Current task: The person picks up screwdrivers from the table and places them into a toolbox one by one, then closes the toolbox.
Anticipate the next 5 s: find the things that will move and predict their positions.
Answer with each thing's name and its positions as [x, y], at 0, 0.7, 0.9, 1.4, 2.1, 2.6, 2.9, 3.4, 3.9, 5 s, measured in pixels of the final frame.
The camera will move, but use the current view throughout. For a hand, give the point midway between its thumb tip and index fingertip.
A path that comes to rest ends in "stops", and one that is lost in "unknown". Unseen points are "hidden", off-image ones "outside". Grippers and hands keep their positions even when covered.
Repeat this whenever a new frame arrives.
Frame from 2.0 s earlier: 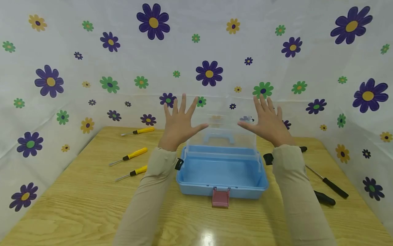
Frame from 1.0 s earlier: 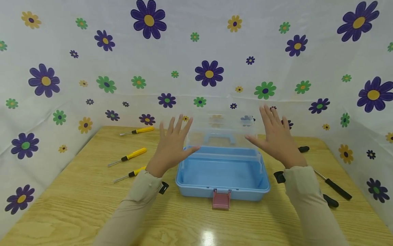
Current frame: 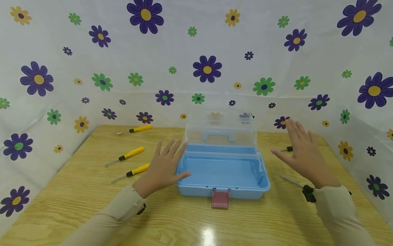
left hand: [184, 156] [180, 162] stops
right hand: [267, 134] [292, 143] [297, 145] [304, 159] [314, 166] [317, 174] [316, 176] [319, 180] [321, 182] [322, 183]

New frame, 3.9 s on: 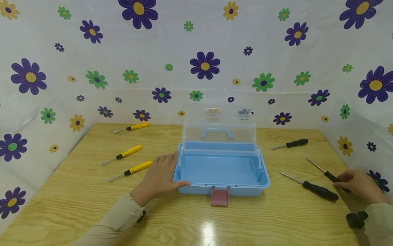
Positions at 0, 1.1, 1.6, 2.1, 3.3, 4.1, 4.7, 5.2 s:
slim black-handled screwdriver: [328, 174] [328, 175] [327, 175] [327, 174] [326, 158] [317, 144] [300, 137] [279, 131]
right hand: [319, 179] [320, 180] [320, 178] [320, 177] [320, 162] [311, 148] [295, 140] [276, 134]

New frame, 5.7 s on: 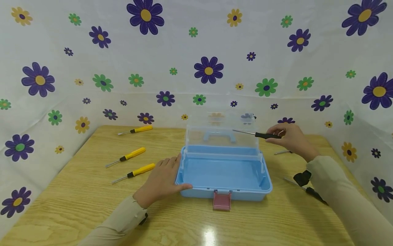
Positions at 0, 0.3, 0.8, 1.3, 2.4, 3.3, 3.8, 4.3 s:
slim black-handled screwdriver: [258, 135] [245, 136] [234, 141] [232, 145] stops
right hand: [257, 137] [245, 138] [233, 141] [231, 145] [230, 149] [232, 145] [241, 137] [263, 139]

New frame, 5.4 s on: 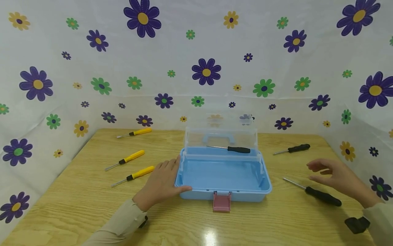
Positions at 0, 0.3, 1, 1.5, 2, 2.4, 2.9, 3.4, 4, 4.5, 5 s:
large black-handled screwdriver: [311, 191] [311, 191] [311, 191] [311, 191] [310, 189] [310, 188] [310, 188] [310, 188] [307, 182] [306, 169] [305, 158]
right hand: [294, 168] [297, 178] [303, 189] [306, 193] [307, 191] [306, 189] [307, 187] [306, 186] [304, 181] [303, 169] [303, 158]

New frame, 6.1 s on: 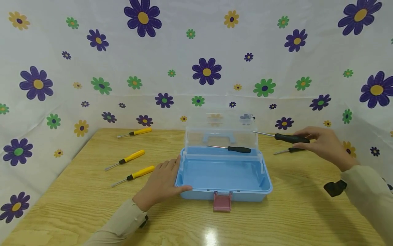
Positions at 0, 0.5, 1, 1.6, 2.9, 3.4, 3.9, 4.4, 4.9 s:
large black-handled screwdriver: [280, 137] [258, 136] [241, 136] [233, 138] [233, 139] stops
right hand: [281, 139] [260, 138] [244, 137] [235, 139] [234, 140] [236, 140] [237, 139] [238, 138] [255, 131]

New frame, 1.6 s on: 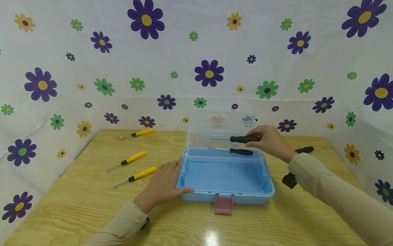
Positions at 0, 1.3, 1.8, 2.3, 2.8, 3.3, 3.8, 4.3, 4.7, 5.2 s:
right hand: [238, 141] [236, 142] [238, 141] [239, 141] [240, 140] [257, 133] [275, 132] [282, 134] [283, 138] [288, 144]

